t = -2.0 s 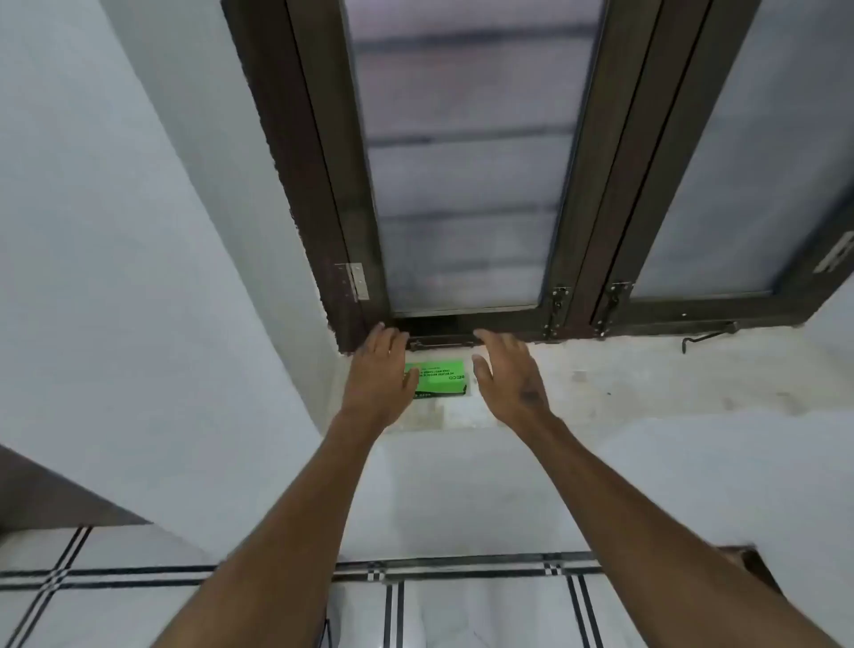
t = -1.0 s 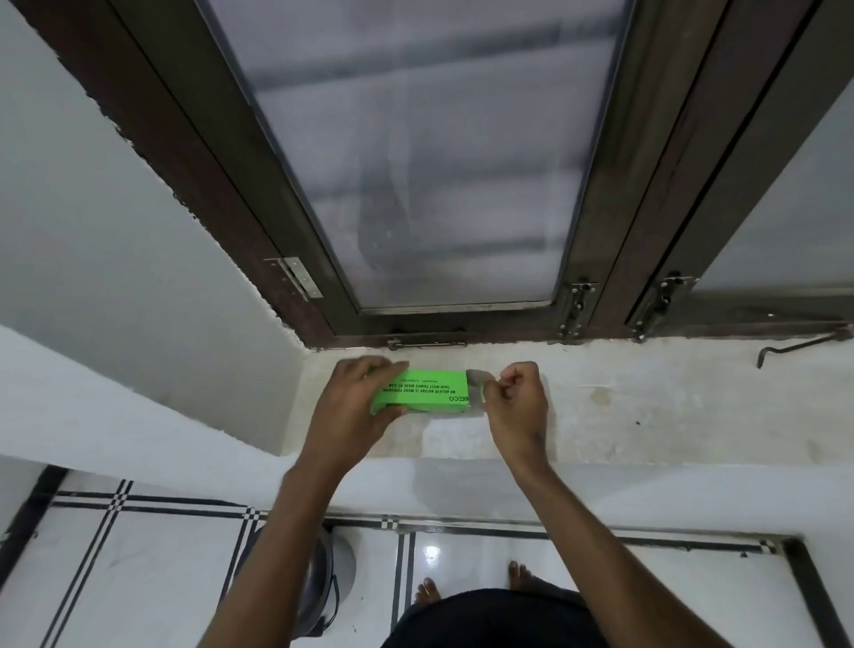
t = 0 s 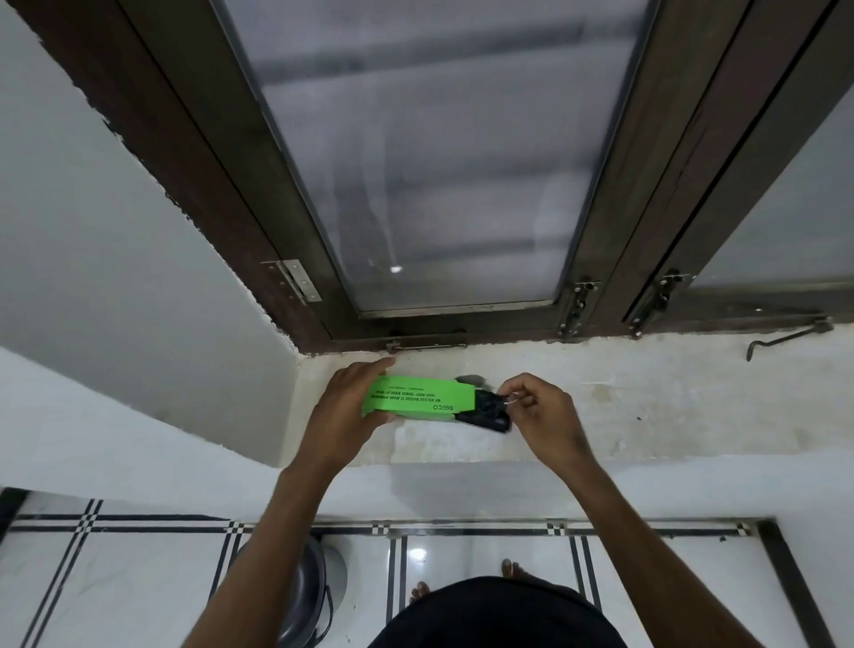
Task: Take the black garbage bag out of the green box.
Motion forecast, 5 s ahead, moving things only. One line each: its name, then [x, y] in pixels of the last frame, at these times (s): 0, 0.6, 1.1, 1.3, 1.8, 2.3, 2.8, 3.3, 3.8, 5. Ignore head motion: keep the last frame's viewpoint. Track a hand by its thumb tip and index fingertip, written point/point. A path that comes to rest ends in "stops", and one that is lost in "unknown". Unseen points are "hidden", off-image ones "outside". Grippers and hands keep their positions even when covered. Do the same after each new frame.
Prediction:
green cardboard box: [419, 398] [391, 394] stops
roll of black garbage bags: [484, 410] [510, 386] [525, 427] [522, 425] [534, 405] [578, 408] [562, 400] [555, 393] [556, 391] [531, 376]
black garbage bag: hidden hidden hidden [594, 397] [684, 382] [755, 395] [746, 390] [753, 393] [755, 393] [775, 398]
left hand: [392, 418]/[391, 360] [419, 416]/[429, 405] [487, 395]/[525, 406] [531, 371]/[558, 392] [567, 387]/[567, 386] [605, 385]/[606, 388] [558, 386]/[586, 383] [578, 378]/[588, 377] [575, 381]/[587, 376] [539, 357]/[550, 358]
right hand: [514, 405]/[500, 398] [501, 399]/[518, 393] [562, 395]/[556, 386] [632, 369]/[622, 364] [827, 353]/[811, 359] [642, 356]/[623, 344] [651, 355]/[676, 386] [618, 367]/[609, 358] [590, 368]/[598, 373] [589, 366]/[634, 405]

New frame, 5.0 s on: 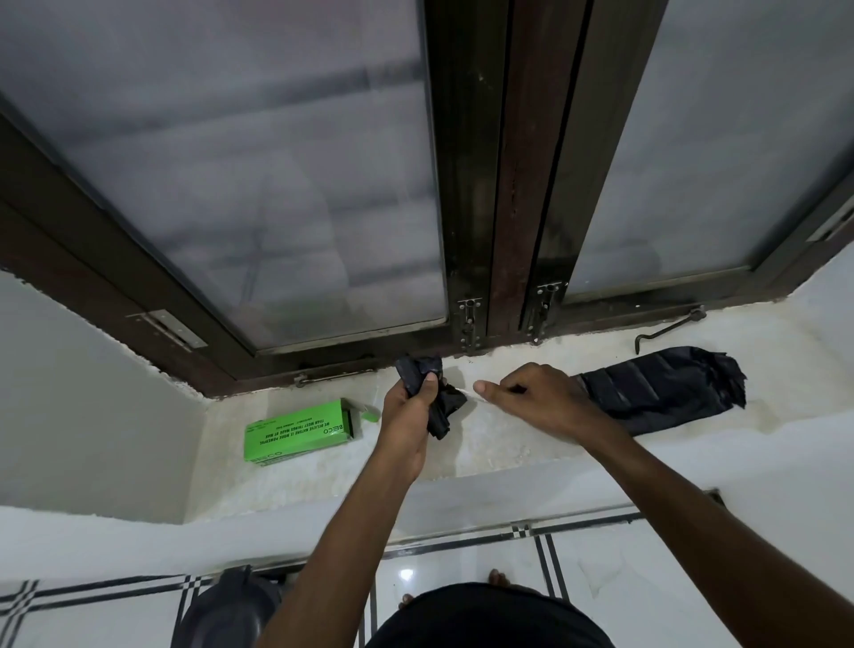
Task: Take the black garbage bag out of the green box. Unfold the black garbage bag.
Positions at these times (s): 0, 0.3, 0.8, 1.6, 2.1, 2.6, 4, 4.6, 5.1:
green cardboard box: [298, 433] [298, 433] [298, 433] [298, 433] [298, 433] [298, 433] [340, 433] [294, 433] [302, 437]
roll of black garbage bags: [428, 395] [455, 404] [466, 396] [441, 403] [406, 399] [380, 421] hidden hidden hidden
left hand: [434, 376]/[444, 376] [462, 384]/[467, 381] [477, 395]/[482, 376] [450, 385]/[455, 381] [406, 384]/[398, 376] [334, 408]/[350, 427] [342, 458]/[339, 408] [366, 430]/[348, 382] [578, 426]/[590, 422]
right hand: [478, 380]/[525, 413] [493, 363]/[532, 382] [519, 413]/[513, 402] [493, 387]/[511, 381] [427, 426]/[433, 390] [422, 409]/[410, 416] [374, 439]/[362, 438] [440, 402]/[419, 403] [758, 397]/[782, 394]

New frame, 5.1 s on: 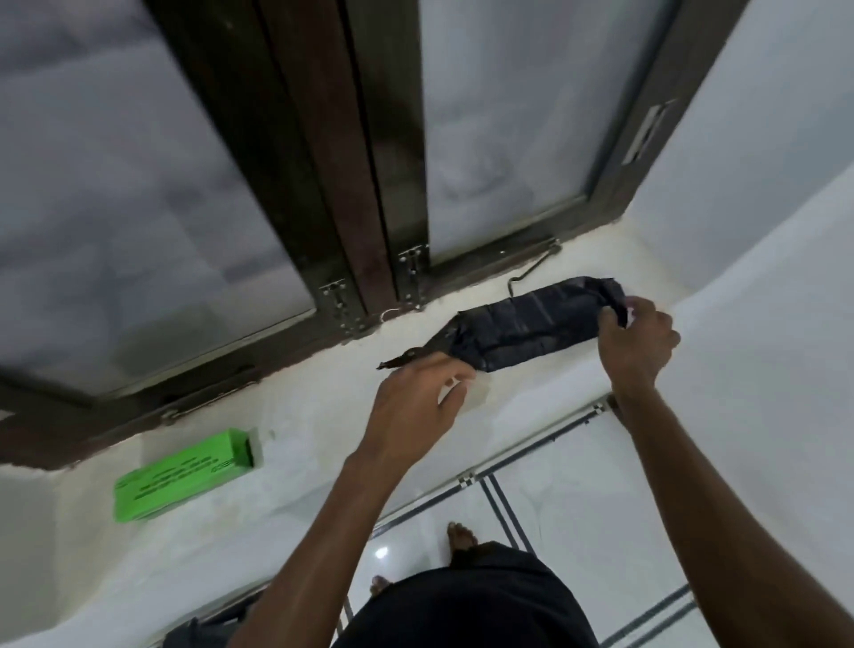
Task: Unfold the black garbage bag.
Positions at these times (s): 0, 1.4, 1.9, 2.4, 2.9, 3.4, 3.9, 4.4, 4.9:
black garbage bag: [523, 329] outside outside outside outside outside outside outside outside
left hand: [463, 381]/[474, 374] outside outside outside outside outside outside outside outside
right hand: [610, 310]/[628, 302] outside outside outside outside unknown

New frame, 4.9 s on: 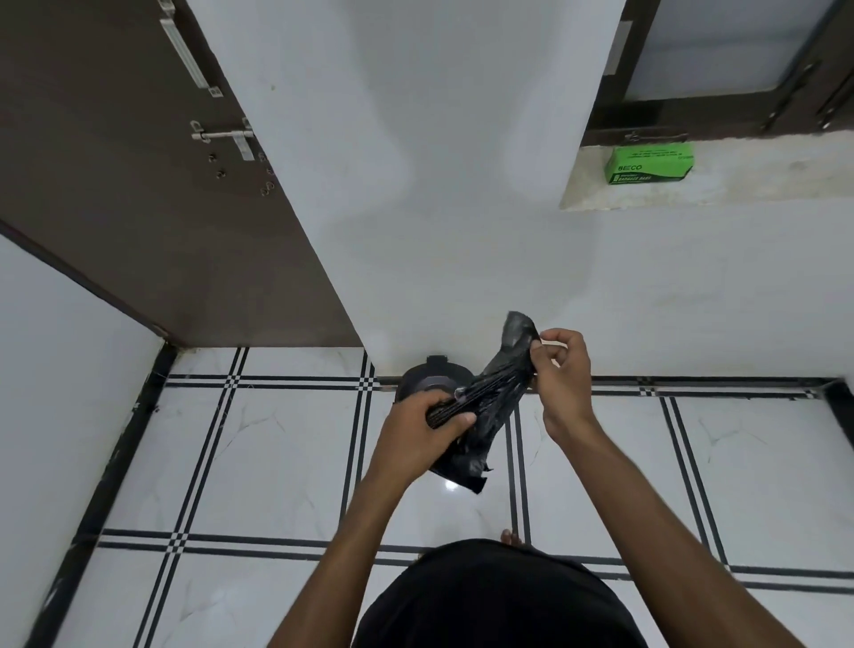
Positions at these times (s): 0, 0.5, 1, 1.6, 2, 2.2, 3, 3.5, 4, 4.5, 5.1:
black garbage bag: [486, 401] [436, 397] [472, 394] [463, 394] [466, 401] [466, 418] [442, 399] [470, 390] [458, 390] [446, 426] [380, 441]
left hand: [470, 410]/[465, 408] [369, 351]/[392, 363] [385, 406]/[370, 407] [373, 385]/[387, 373] [349, 417]/[352, 392] [395, 421]/[383, 416] [347, 406]/[336, 416] [384, 416]/[377, 419] [358, 392]/[359, 388] [359, 431]/[350, 426] [288, 452]/[292, 445]
right hand: [536, 340]/[543, 335] [463, 396]/[482, 350] [585, 370]/[567, 356] [597, 379]/[575, 367] [596, 378]/[571, 365] [553, 384]/[557, 372] [538, 371]/[520, 351] [559, 350]/[560, 361] [566, 397]/[557, 381] [532, 397]/[517, 391] [487, 409]/[479, 396]

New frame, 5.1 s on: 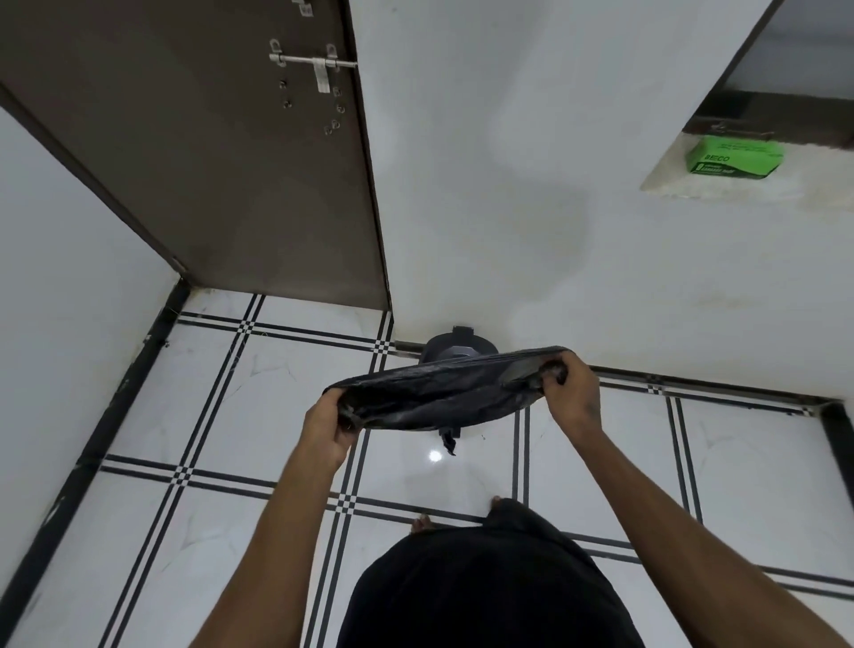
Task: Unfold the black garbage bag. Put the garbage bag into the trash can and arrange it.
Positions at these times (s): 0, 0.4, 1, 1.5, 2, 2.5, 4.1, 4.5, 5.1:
black garbage bag: [448, 393] [444, 399] [443, 394] [461, 352] [464, 330] [458, 340] [456, 367] [452, 354] [457, 358]
left hand: [357, 391]/[362, 385] [353, 400]/[357, 392] [352, 393]/[342, 382] [383, 353]/[388, 328] [394, 323]/[407, 314] [391, 328]/[406, 318] [419, 366]/[427, 346] [413, 355]/[423, 337] [410, 367]/[416, 360]
right hand: [555, 376]/[547, 362] [544, 391]/[534, 378] [540, 382]/[526, 374] [545, 346]/[537, 332] [539, 332]/[530, 320] [532, 345]/[520, 330] [487, 350]/[490, 357] [494, 343]/[487, 341] [502, 372]/[496, 367]

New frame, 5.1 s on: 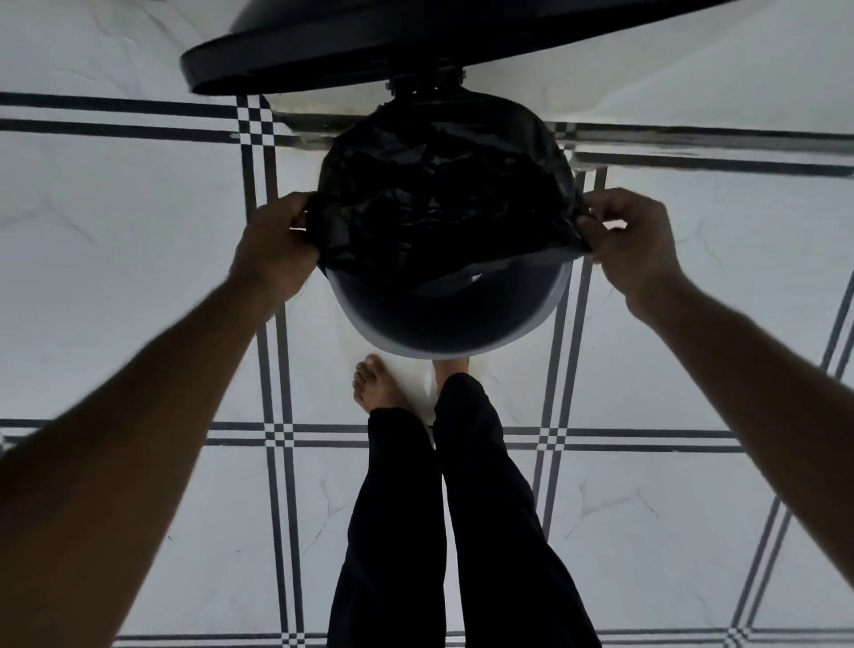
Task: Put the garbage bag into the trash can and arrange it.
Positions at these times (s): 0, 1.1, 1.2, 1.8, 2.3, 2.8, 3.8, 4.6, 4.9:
black garbage bag: [447, 194] [446, 213] [445, 214] [445, 216] [446, 215] [448, 220] [447, 233] [446, 229] [443, 221]
left hand: [302, 247]/[320, 213] [349, 275]/[306, 265] [339, 279]/[309, 265] [345, 298]/[346, 287] [334, 318]/[351, 312] [346, 323]/[353, 291] [342, 319]/[346, 286] [351, 320]/[341, 311] [327, 278]/[339, 285]
right hand: [584, 221]/[572, 211] [518, 348]/[522, 342] [506, 359]/[505, 354] [527, 325]/[538, 331] [497, 319]/[513, 348] [453, 336]/[486, 332] [444, 369]/[487, 330] [489, 353]/[489, 328] [555, 280]/[536, 283]

